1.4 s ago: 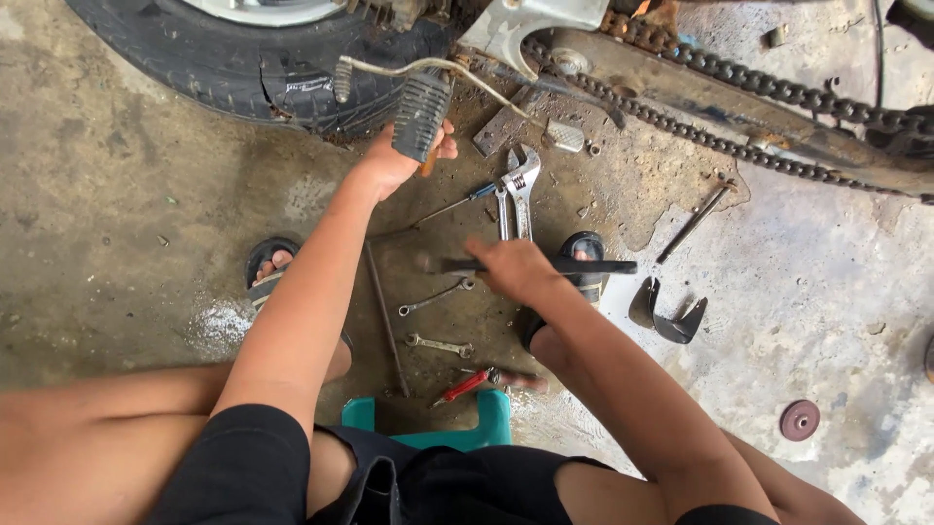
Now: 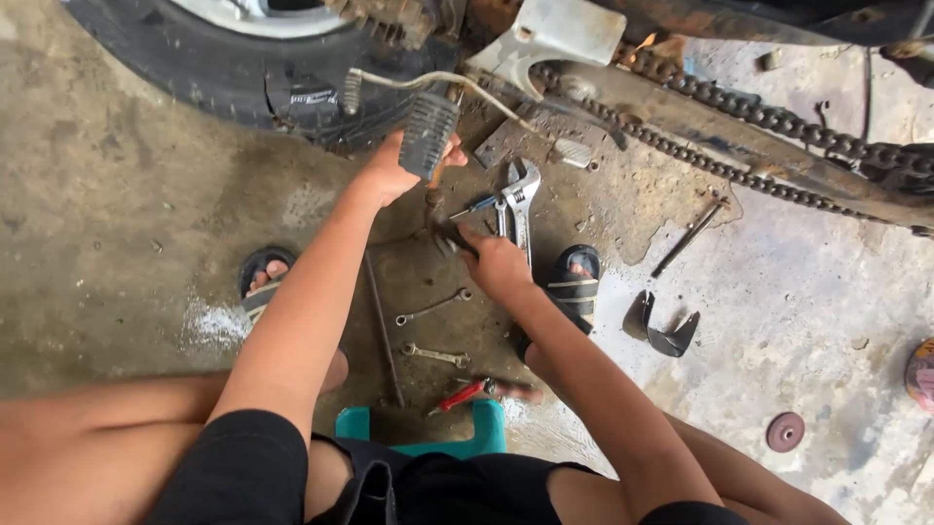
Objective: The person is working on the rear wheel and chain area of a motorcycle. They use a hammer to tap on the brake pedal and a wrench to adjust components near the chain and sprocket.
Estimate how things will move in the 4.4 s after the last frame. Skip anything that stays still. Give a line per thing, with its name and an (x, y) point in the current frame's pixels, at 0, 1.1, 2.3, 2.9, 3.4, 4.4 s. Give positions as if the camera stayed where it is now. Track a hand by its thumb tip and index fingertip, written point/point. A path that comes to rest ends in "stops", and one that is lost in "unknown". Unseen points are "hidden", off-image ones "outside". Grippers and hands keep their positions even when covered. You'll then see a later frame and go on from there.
claw hammer with black handle: (479, 258) (461, 244) (469, 251) (465, 262) (494, 315) (501, 321)
left hand: (456, 152)/(463, 151) (476, 149)/(470, 142) (456, 143)/(460, 153) (464, 151)/(469, 161) (452, 141)/(465, 152) (457, 151)/(467, 160)
right hand: (467, 253)/(460, 233) (445, 241)/(444, 222) (463, 254)/(456, 225) (449, 258)/(444, 247) (451, 301)/(443, 292) (453, 318)/(448, 309)

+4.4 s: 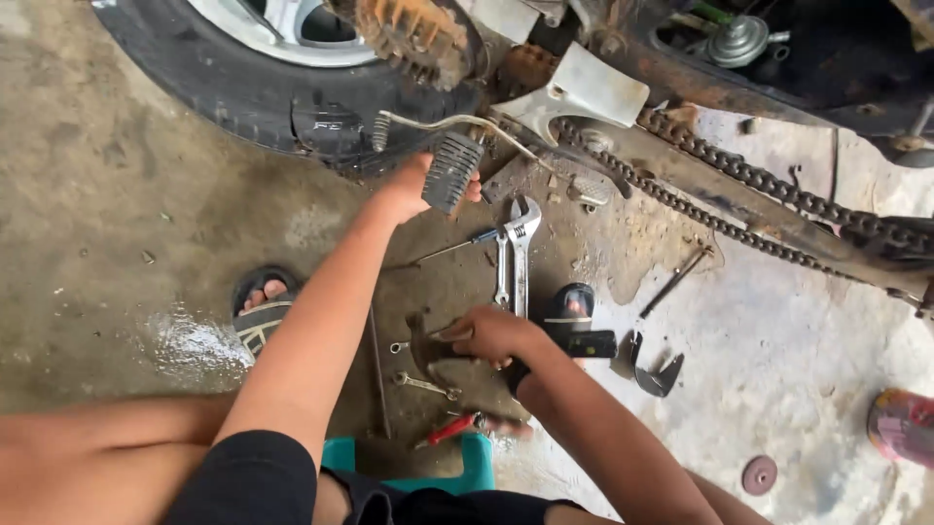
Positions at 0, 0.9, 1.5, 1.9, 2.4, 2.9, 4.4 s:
claw hammer with black handle: (499, 344) (478, 331) stops
curved metal pedal lever: (486, 124) (486, 124) (484, 117) (475, 118) (478, 119) (485, 128) (439, 263)
left hand: (473, 175)/(481, 184) (423, 167)/(426, 148) (372, 119)/(406, 124) (407, 118)/(401, 122) (414, 117)/(407, 126) (404, 129)/(398, 140) (381, 306)/(375, 319)
right hand: (454, 340)/(447, 329) (465, 310)/(458, 290) (543, 163)/(537, 161) (535, 178)/(538, 183) (526, 195)/(529, 189) (535, 180)/(535, 179) (436, 311)/(459, 287)

